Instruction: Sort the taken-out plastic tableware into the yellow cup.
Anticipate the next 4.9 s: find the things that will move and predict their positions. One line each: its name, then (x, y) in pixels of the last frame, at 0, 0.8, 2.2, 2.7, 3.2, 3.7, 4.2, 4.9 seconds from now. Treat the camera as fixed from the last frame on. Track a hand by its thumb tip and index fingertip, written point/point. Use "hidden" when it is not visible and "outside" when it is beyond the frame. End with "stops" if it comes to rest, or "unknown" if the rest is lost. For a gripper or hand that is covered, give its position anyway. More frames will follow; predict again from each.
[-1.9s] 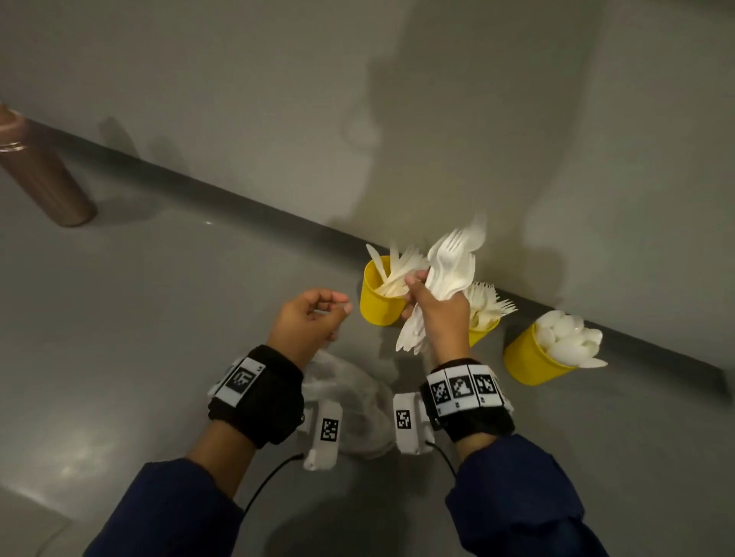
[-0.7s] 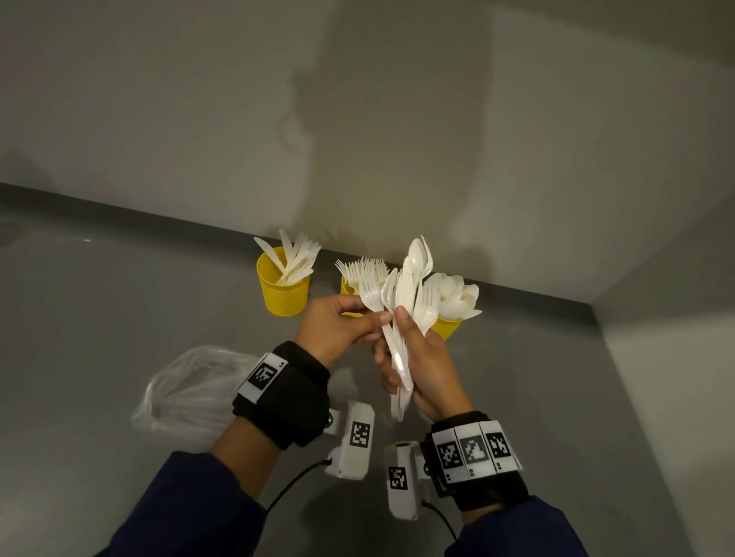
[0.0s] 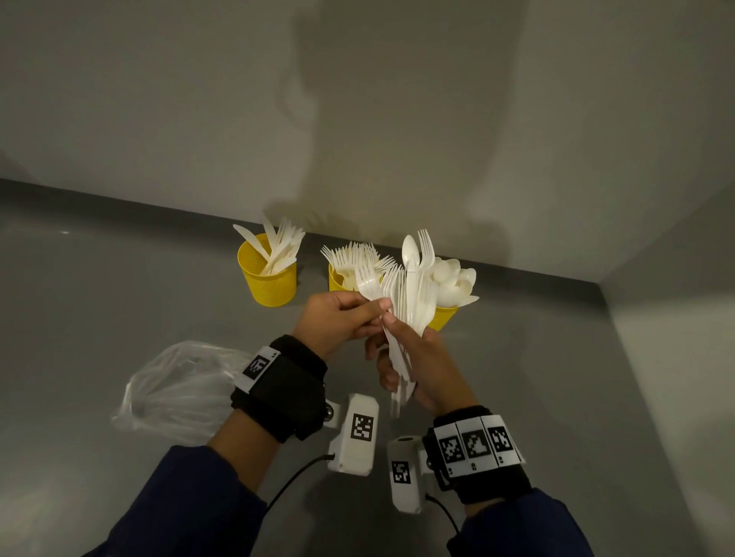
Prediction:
bunch of white plastic cutlery: (410, 319) (407, 319) (453, 321) (445, 319) (443, 320) (436, 321) (433, 325) (370, 315)
small bunch of white plastic forks: (380, 310) (363, 309) (347, 238) (360, 268) (338, 237) hidden hidden hidden
left hand: (387, 299)/(384, 311) (377, 296)/(378, 310) (349, 223)/(351, 225) (363, 257)/(356, 247) (339, 228)/(324, 220) (363, 277)/(350, 274) (359, 301)/(346, 277) (300, 298)/(306, 305)
right hand: (386, 312)/(368, 317) (385, 312)/(369, 314) (436, 311)/(426, 305) (428, 310)/(421, 305) (425, 310)/(422, 302) (418, 314)/(415, 308) (413, 314)/(401, 313) (341, 308)/(331, 301)

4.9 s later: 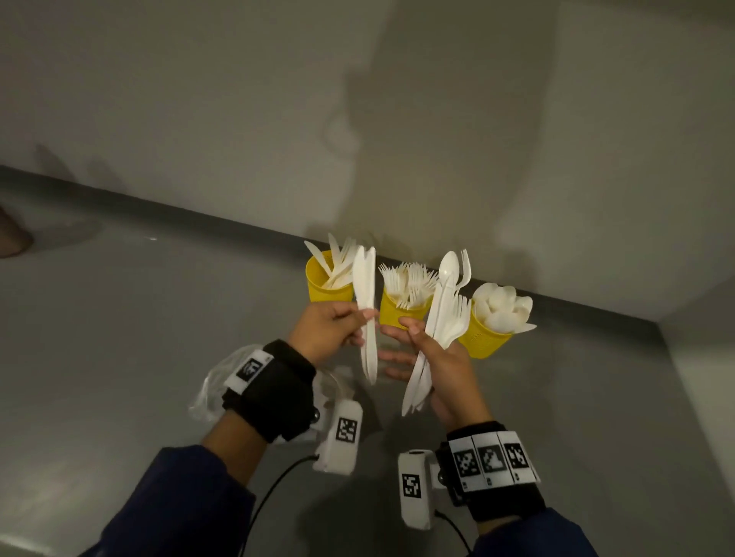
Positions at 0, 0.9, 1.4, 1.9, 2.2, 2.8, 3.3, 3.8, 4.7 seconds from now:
bunch of white plastic cutlery: (436, 333) (423, 329) (500, 362) (558, 365) (506, 361) (462, 337) (434, 324) (434, 332) (516, 366)
white plastic knife: hidden hidden (469, 347) (504, 317) (370, 256) hidden hidden hidden hidden
white plastic knife: hidden hidden hidden hidden (488, 357) (442, 330) (404, 314) (320, 245) hidden
white plastic spoon: (440, 299) (417, 296) (486, 310) (558, 325) (499, 327) (466, 302) (428, 289) (430, 298) (439, 263)
white plastic fork: (457, 291) hidden hidden (571, 324) (538, 314) (478, 297) (444, 284) (443, 293) (518, 326)
left hand: (372, 312)/(376, 319) (385, 294)/(388, 288) (456, 307)/(459, 309) (517, 337)/(518, 335) (398, 283)/(401, 275) (339, 269)/(316, 253) (401, 312)/(401, 309) (317, 247)/(315, 243) (443, 271)/(444, 266)
right hand: (409, 324)/(399, 318) (408, 322)/(392, 333) (483, 351)/(456, 357) (528, 356)/(520, 360) (479, 355)/(468, 371) (445, 334)/(427, 335) (415, 321)/(396, 322) (417, 329)/(401, 322) (495, 359)/(474, 354)

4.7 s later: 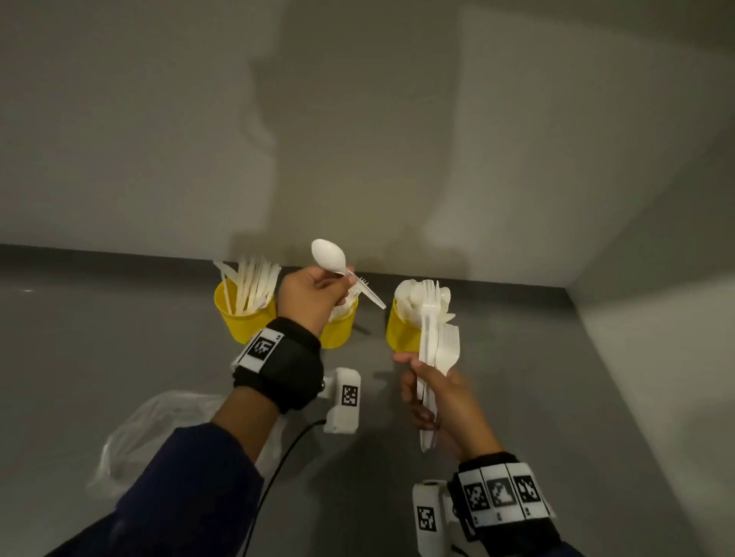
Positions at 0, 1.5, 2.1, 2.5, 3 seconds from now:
bunch of white plastic cutlery: (433, 362) (417, 376) (403, 362) (366, 372) (347, 350)
white plastic fork: (430, 322) (307, 272) hidden hidden hidden
white plastic knife: hidden (412, 371) (396, 354) (356, 363) (283, 327)
left hand: (350, 279)/(351, 273) (309, 274)/(308, 273) (328, 314)/(308, 308) (344, 365)/(354, 357) (288, 333)/(293, 332)
right hand: (413, 358)/(393, 358) (394, 361)/(373, 362) (388, 364)/(367, 351) (344, 369)/(325, 343) (328, 335)/(324, 328)

